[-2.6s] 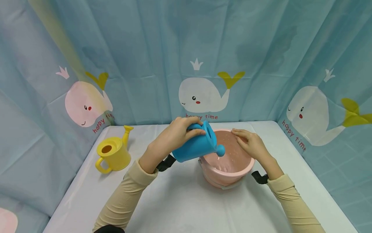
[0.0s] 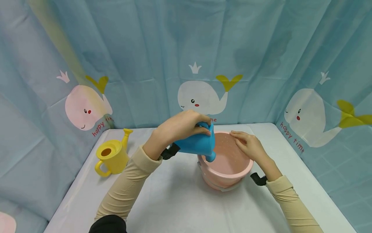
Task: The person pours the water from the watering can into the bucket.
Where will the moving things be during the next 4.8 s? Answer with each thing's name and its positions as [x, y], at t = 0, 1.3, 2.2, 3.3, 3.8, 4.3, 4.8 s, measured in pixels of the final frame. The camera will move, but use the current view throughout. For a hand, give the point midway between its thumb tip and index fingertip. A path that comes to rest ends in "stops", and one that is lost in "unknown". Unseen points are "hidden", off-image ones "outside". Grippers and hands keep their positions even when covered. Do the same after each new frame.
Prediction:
blue watering can: [194, 138] [187, 134] [179, 134] [172, 138] [170, 141] [168, 145] [165, 149]
left hand: [206, 135] [198, 128] [189, 126] [174, 126] [164, 131] [157, 134] [150, 140]

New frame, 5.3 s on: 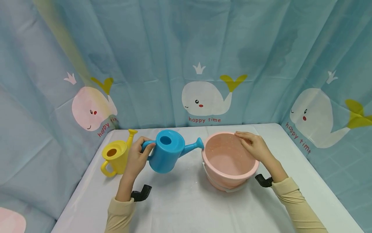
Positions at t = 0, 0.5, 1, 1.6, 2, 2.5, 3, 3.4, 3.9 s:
blue watering can: [167, 152] [162, 153] [155, 156] [147, 158] stops
left hand: [149, 145] [143, 149] [136, 154] [128, 160] [125, 163] stops

